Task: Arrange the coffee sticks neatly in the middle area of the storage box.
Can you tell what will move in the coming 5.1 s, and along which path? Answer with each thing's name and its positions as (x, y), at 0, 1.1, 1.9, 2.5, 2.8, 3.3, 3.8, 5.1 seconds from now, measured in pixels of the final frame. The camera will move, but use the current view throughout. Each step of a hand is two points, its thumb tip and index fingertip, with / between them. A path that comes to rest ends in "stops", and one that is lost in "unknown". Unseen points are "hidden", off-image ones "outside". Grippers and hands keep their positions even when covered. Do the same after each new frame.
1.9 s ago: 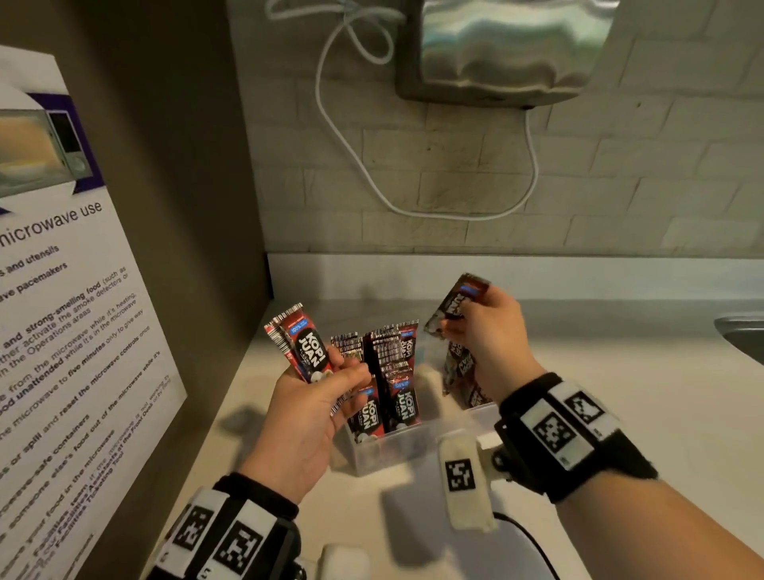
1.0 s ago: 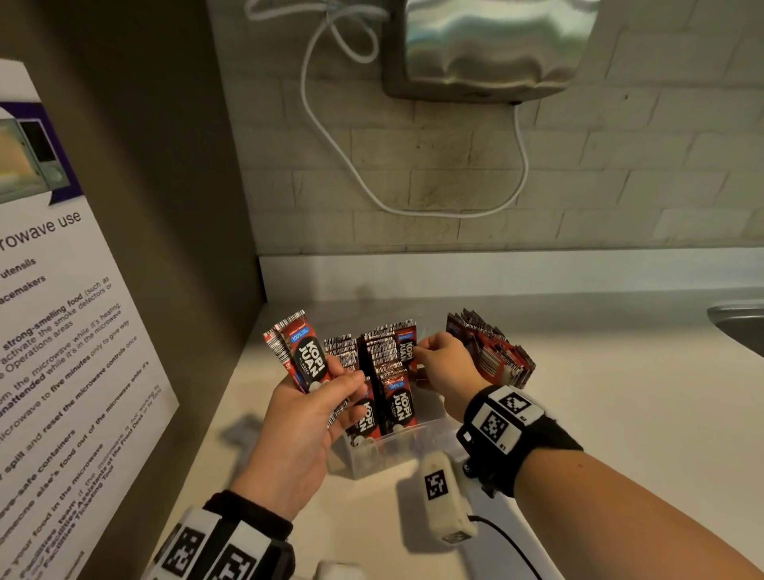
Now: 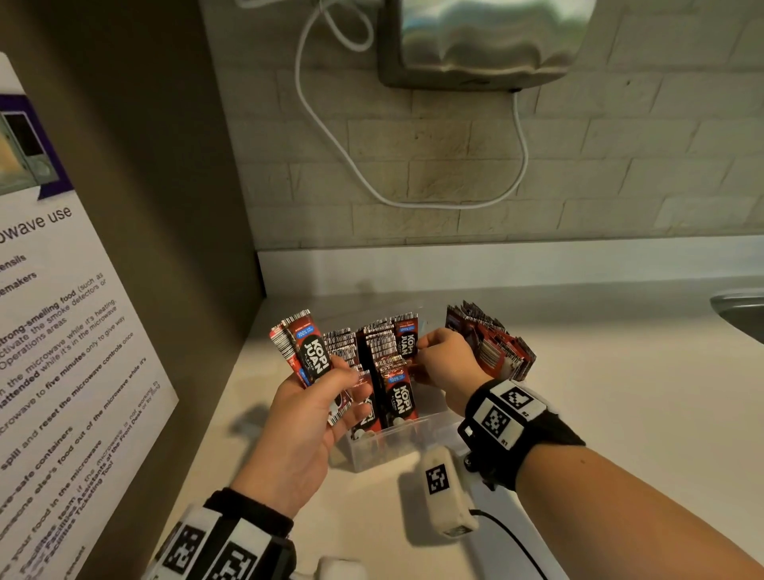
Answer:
small bunch of red-black coffee sticks: (307, 353) (327, 369) (324, 378) (323, 379) (330, 374) (309, 351) (285, 350) (301, 366)
red-black coffee stick: hidden (426, 321) (410, 342) (407, 342) (407, 342) hidden hidden hidden
red-black coffee stick: hidden hidden hidden hidden hidden (385, 356) (388, 383) (420, 345)
left hand: (358, 371)/(350, 363) (344, 351)/(360, 353) (344, 358)/(357, 362) (343, 357)/(358, 362) (343, 352)/(364, 353) (344, 338)/(361, 359) (352, 351)/(332, 357) (345, 349)/(350, 357)
right hand: (423, 356)/(416, 348) (435, 330)/(422, 317) (412, 344)/(420, 346) (415, 346)/(424, 344) (420, 316)/(422, 319) (401, 307)/(416, 317) (393, 380)/(394, 384) (427, 353)/(427, 345)

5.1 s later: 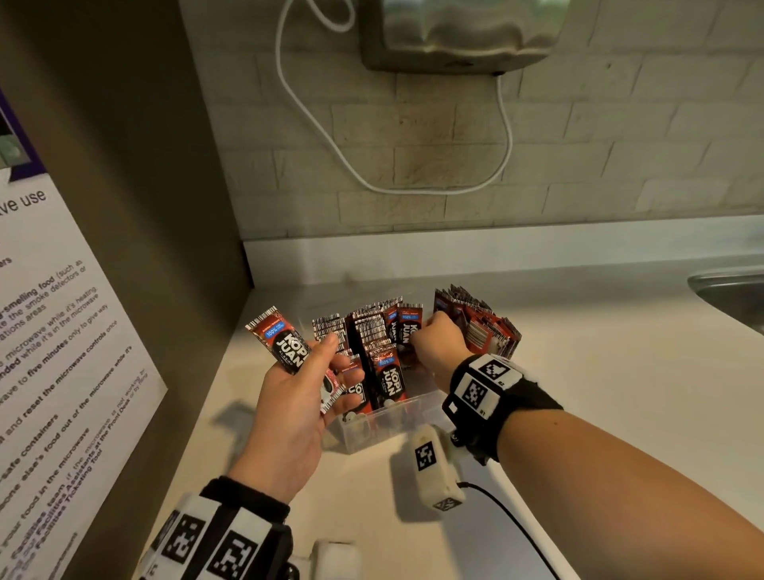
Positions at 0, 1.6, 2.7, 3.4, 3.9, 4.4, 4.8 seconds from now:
small bunch of red-black coffee sticks: (290, 350) (294, 348) (412, 335) (399, 335) stops
left hand: (334, 332)/(339, 340) (339, 338)/(346, 348) (355, 407)/(322, 352) (364, 411)/(364, 364) (357, 418)/(359, 366) stops
right hand: (416, 337)/(416, 329) (400, 333)/(408, 334) (420, 342)/(417, 339) (413, 346)/(416, 341) (412, 365)/(407, 364) (409, 364)/(403, 355) (409, 363)/(404, 359)

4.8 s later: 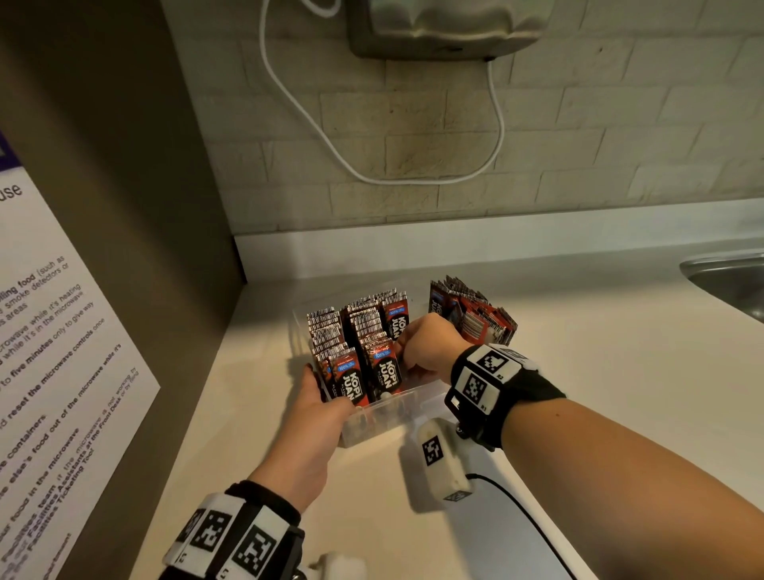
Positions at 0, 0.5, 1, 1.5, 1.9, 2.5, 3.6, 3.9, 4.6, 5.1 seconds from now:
thick bunch of red-black coffee sticks: hidden hidden hidden hidden hidden (467, 312) (458, 315) (458, 313) (432, 277) (401, 262)
left hand: (355, 412)/(354, 359) (337, 377)/(325, 338) (494, 354)/(427, 292) (506, 355)/(428, 294) (485, 354)/(435, 307) (468, 336)/(440, 311) (460, 322)/(448, 303) (475, 331)/(458, 309) (451, 286)/(439, 267) (433, 255)/(435, 257)
right hand: (405, 354)/(399, 350) (447, 301)/(429, 296) (492, 356)/(461, 267) (503, 351)/(434, 278) (496, 351)/(441, 291) (490, 349)/(442, 296) (481, 343)/(447, 292) (480, 345)/(446, 295) (475, 273)/(470, 241) (416, 282)/(424, 278)

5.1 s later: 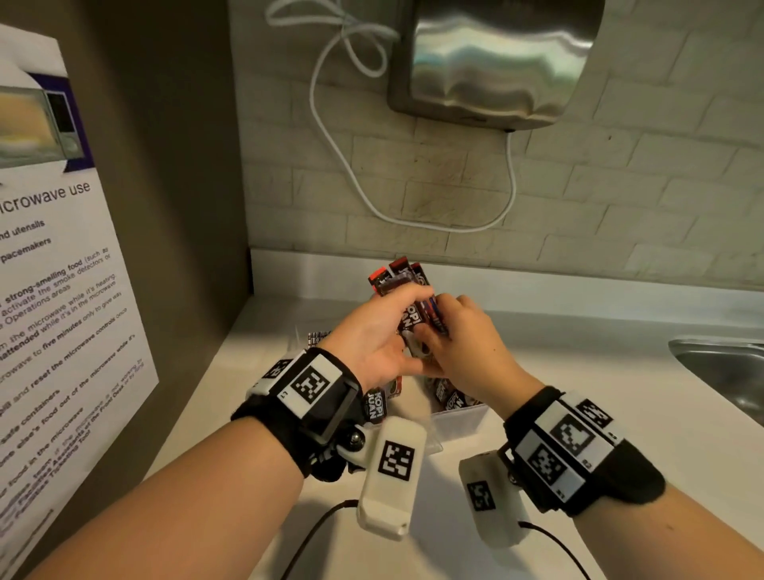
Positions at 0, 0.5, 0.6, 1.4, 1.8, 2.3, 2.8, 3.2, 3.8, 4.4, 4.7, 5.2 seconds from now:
thick bunch of red-black coffee sticks: (406, 299) (389, 306) (382, 305) (332, 303) (300, 298) (301, 320) (296, 328) (314, 336) (312, 333) (329, 311) (309, 329) (315, 334)
red-black coffee stick: hidden hidden hidden (426, 310) (396, 363) (392, 360) (396, 361) (395, 366) (395, 366) (395, 366) (395, 366) hidden
red-black coffee stick: hidden hidden hidden hidden hidden hidden hidden hidden (380, 325) (368, 344) (427, 321) (400, 369)
left hand: (436, 298)/(437, 299) (417, 294)/(426, 295) (410, 286)/(424, 292) (362, 285)/(362, 287) (338, 289)/(330, 294) (333, 321)/(334, 307) (317, 344)/(325, 327) (341, 342)/(341, 335) (347, 330)/(348, 332) (374, 343)/(353, 317) (327, 315)/(331, 323) (328, 324)/(339, 326)
right hand: (416, 319)/(425, 317) (397, 316)/(391, 299) (395, 311)/(389, 292) (428, 322)/(434, 327) (403, 377)/(402, 372) (384, 369)/(401, 374) (391, 371)/(402, 375) (405, 339)/(409, 342) (392, 334)/(389, 321) (372, 330)/(370, 339) (433, 328)/(423, 320) (408, 372)/(404, 369)

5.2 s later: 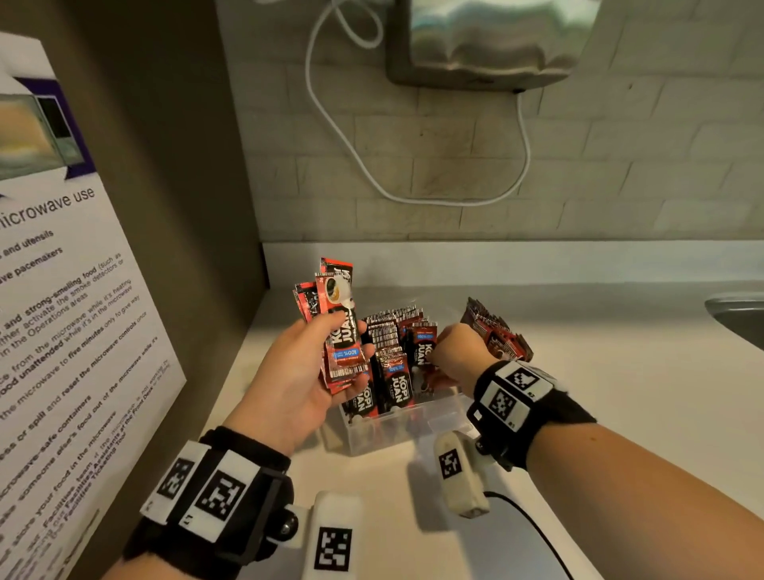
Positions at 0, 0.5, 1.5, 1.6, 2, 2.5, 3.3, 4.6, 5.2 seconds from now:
thick bunch of red-black coffee sticks: (334, 323) (345, 331) (348, 335) (348, 335) (344, 325) (327, 317) (312, 340) (336, 341) (340, 354)
red-black coffee stick: hidden hidden hidden hidden (405, 322) (413, 323) (421, 357) (423, 364) hidden
red-black coffee stick: hidden hidden hidden hidden hidden hidden hidden (400, 306) (428, 362)
left hand: (346, 311)/(357, 312) (354, 319)/(361, 318) (368, 329)/(370, 319) (373, 331)/(374, 316) (387, 343)/(379, 320) (359, 307)/(356, 306) (329, 322)/(335, 320) (383, 338)/(363, 327) (352, 340)/(366, 329)
right hand: (431, 354)/(427, 351) (427, 360)/(430, 355) (429, 332)/(435, 322) (410, 302)/(419, 309) (410, 312)/(423, 298) (429, 321)/(424, 319) (431, 360)/(432, 355) (395, 303)/(399, 293) (442, 345)/(438, 349)

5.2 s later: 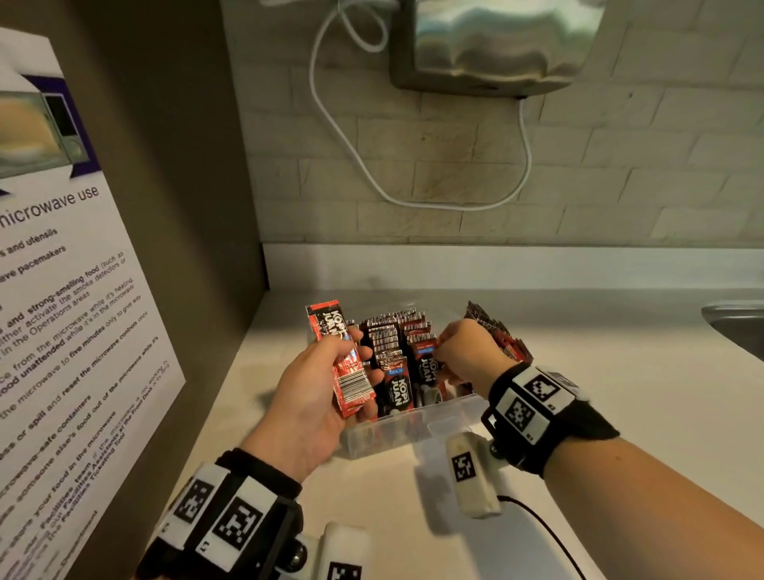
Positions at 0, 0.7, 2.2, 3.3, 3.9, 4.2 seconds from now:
thick bunch of red-black coffee sticks: (341, 356) (356, 357) (384, 346) hidden hidden hidden
red-black coffee stick: (427, 366) (428, 382) hidden hidden hidden hidden
red-black coffee stick: hidden (390, 349) (427, 377) hidden hidden hidden
left hand: (354, 342)/(367, 331) (399, 358)/(398, 346) (392, 360)/(388, 336) (421, 333)/(406, 309) (401, 305)/(412, 305) (413, 302)/(407, 312)
right hand: (442, 349)/(438, 353) (383, 300)/(399, 307) (432, 314)/(430, 319) (437, 391)/(440, 374) (429, 379)/(426, 376) (421, 365)/(430, 347)

